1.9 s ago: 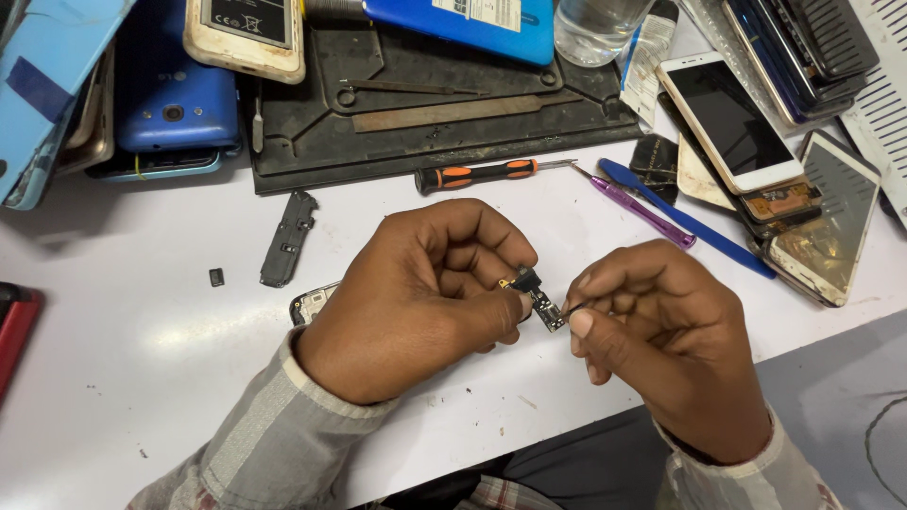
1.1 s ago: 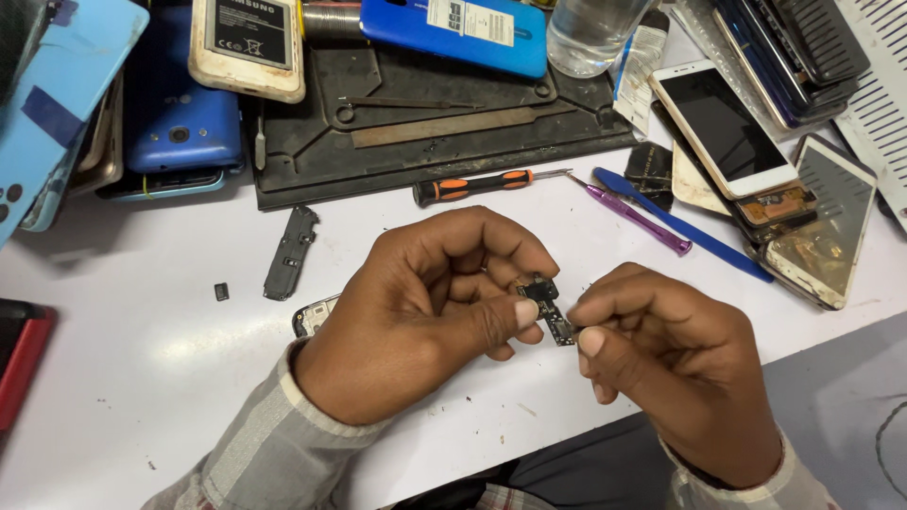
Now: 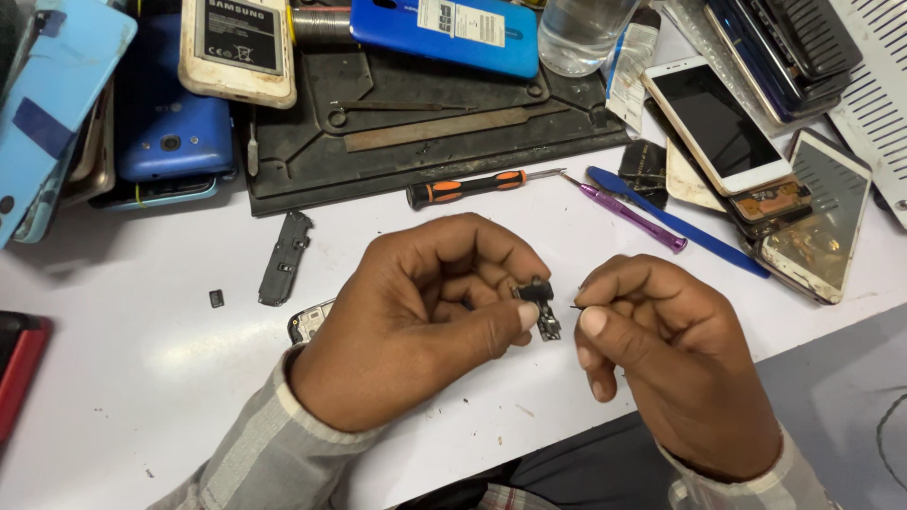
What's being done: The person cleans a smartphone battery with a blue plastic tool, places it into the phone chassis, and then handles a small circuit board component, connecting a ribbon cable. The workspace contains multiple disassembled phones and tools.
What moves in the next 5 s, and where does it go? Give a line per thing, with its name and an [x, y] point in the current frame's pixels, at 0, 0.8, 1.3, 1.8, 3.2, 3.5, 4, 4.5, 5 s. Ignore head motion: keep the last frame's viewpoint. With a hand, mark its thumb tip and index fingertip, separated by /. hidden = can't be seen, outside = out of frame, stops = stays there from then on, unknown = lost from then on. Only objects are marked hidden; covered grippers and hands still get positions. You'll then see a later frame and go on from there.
small charging port circuit board: [541, 306] [538, 290] [541, 294] [541, 296] [531, 289] [533, 293] stops
tiny black rubber port gasket: [577, 306] [571, 305] [566, 302] [560, 315] [553, 300] [549, 304] [549, 309] stops
left hand: [532, 319]/[539, 280] [525, 304]/[534, 258] [523, 308]/[532, 266] [525, 306]/[529, 265] [523, 300]/[530, 259] [526, 301]/[532, 261] [525, 299]/[530, 260] [525, 301]/[527, 262] [523, 307]/[529, 267]
right hand: [595, 319]/[584, 303] [596, 315]/[579, 312] [589, 311]/[571, 312] [587, 318]/[561, 321] [574, 278]/[560, 319] [568, 284]/[547, 307] [583, 294]/[553, 309] [572, 301]/[550, 317] [568, 305]/[552, 323]

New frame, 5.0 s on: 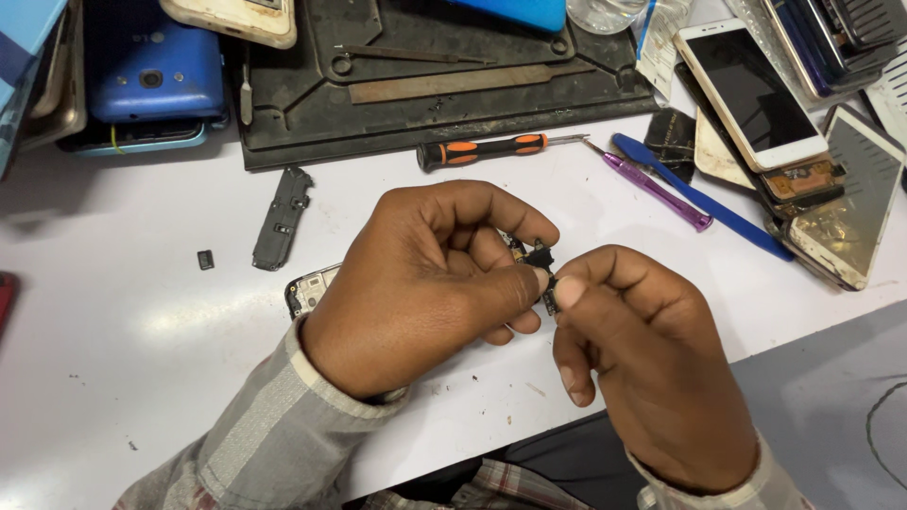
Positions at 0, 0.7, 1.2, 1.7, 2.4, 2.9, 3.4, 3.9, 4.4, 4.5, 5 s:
small charging port circuit board: [544, 272] [552, 279] [552, 273] [549, 277] [551, 286] [544, 283] [561, 315] [567, 325] stops
tiny black rubber port gasket: [553, 285] [564, 298] [569, 293] [564, 297] [565, 307] [558, 303] [582, 318] [598, 333] stops
left hand: [537, 282]/[543, 240] [542, 278]/[551, 244] [538, 271]/[546, 234] [542, 278]/[547, 244] [544, 286]/[546, 257] [532, 284]/[542, 246] [558, 355]/[566, 297] [554, 358]/[563, 301] [551, 360]/[559, 304] stops
right hand: [580, 282]/[561, 300] [590, 283]/[571, 314] [600, 274]/[568, 308] [594, 289]/[566, 302] [596, 294]/[569, 306] [588, 309]/[558, 314] [583, 323]/[603, 305] [588, 345]/[618, 321] [589, 350]/[626, 325] [591, 349]/[631, 320] [595, 351]/[663, 318]

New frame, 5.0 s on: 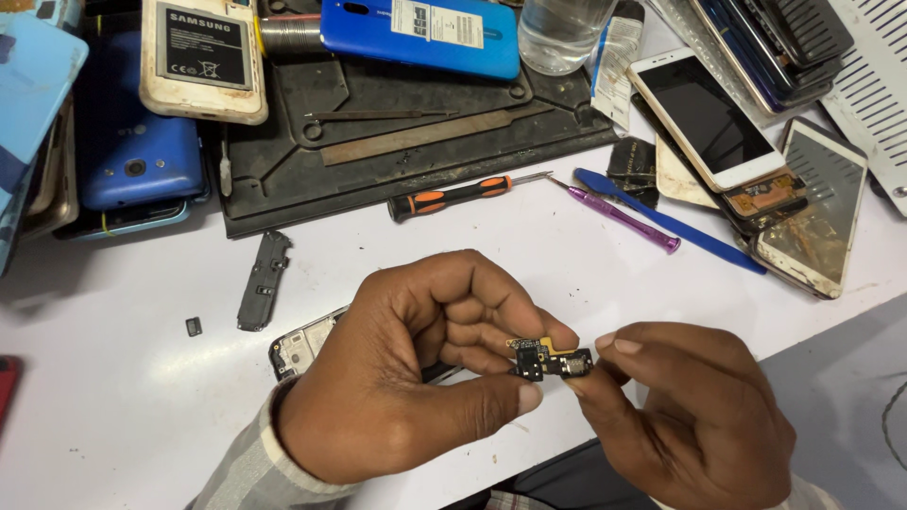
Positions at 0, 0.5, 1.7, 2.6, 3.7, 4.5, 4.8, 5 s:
small charging port circuit board: [548, 360] [547, 347] [542, 327] [544, 324] [467, 319] [471, 328] [469, 309] [466, 295]
tiny black rubber port gasket: [587, 361] [569, 347] [563, 342] [625, 340] [545, 318] [564, 344] [556, 347] [569, 323]
left hand: [530, 398]/[533, 342] [540, 375]/[535, 341] [544, 360]/[553, 304] [542, 346]/[553, 295] [528, 322]/[528, 338] [541, 338]/[539, 350] [520, 312]/[531, 318] [454, 270]/[510, 252]
right hand: [584, 377]/[641, 343] [581, 351]/[594, 333] [589, 330]/[568, 351] [621, 349]/[610, 368] [570, 318]/[562, 365] [587, 325]/[561, 372] [576, 318]/[565, 369] [594, 304]/[587, 354]

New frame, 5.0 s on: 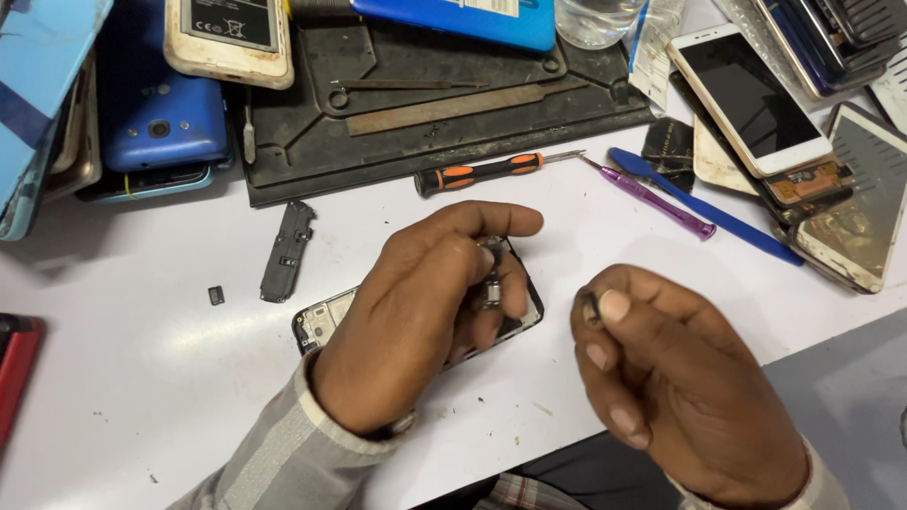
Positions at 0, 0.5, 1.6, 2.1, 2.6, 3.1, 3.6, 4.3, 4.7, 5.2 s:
small charging port circuit board: [490, 275] [514, 246] [549, 294] [552, 278] stops
tiny black rubber port gasket: [592, 309] [588, 235] [585, 252] [578, 250] [568, 258] [568, 257] [562, 262] stops
left hand: [479, 249]/[537, 233] [497, 241]/[510, 218] [512, 297]/[530, 279] [514, 303]/[542, 283] [528, 311]/[533, 274] [537, 317]/[549, 245] [543, 316]/[552, 239] [544, 317]/[548, 255] stops
right hand: [619, 290]/[609, 341] [616, 228]/[604, 248] [612, 245]/[599, 270] [607, 240]/[582, 256] [594, 253]/[577, 263] [591, 259]/[574, 272] [584, 263]/[573, 278] stops

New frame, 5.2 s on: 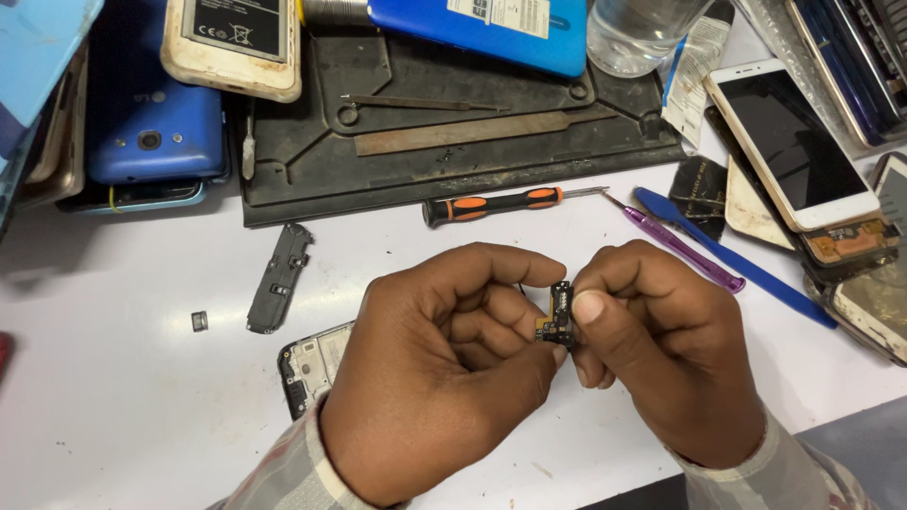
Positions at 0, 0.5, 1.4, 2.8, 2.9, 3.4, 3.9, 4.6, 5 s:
small charging port circuit board: [557, 315] [561, 317] [563, 324] [561, 306] [562, 299] [511, 269] [542, 296] stops
tiny black rubber port gasket: [570, 299] [570, 300] [572, 305] [565, 276] [572, 268] [565, 294] [558, 312] [557, 316] [560, 321]
left hand: [552, 361]/[561, 292] [552, 363]/[562, 301] [558, 373]/[563, 303] [544, 347]/[557, 305] [546, 335]/[554, 301] [503, 267]/[502, 265] [536, 296]/[530, 289] [536, 296]/[528, 296] [536, 294]/[529, 298]
right hand: [591, 301]/[580, 314] [598, 297]/[577, 308] [602, 298]/[583, 331] [585, 284]/[580, 308] [592, 277]/[586, 301] [581, 305]/[577, 312] [577, 319]/[570, 327] [578, 320]/[575, 331] [582, 313]/[568, 322]

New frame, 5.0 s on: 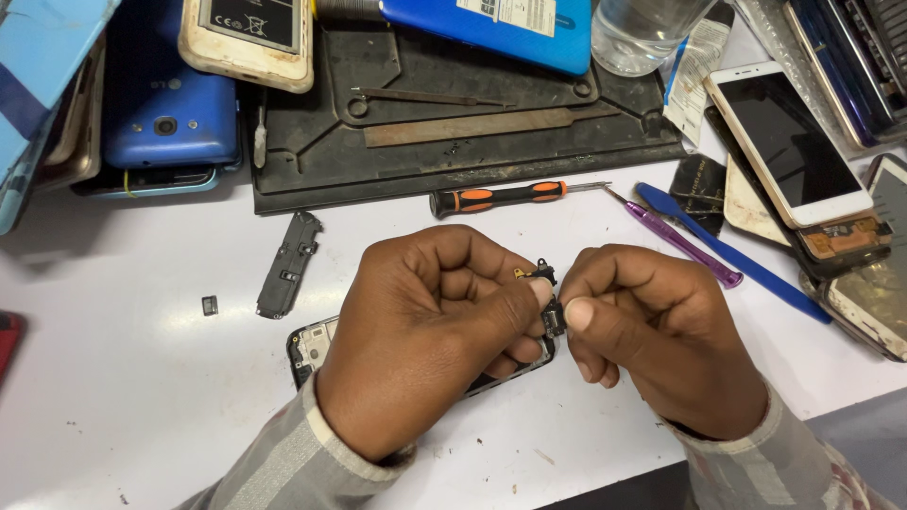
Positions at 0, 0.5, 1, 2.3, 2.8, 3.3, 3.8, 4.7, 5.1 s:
right hand: [582, 308]/[567, 318] [584, 305]/[569, 317] [574, 335]/[568, 326] [588, 318]/[578, 323] [593, 316]/[577, 319] [585, 316]/[573, 318] [577, 318]/[573, 324] [583, 311]/[569, 316] [576, 317]/[569, 319]

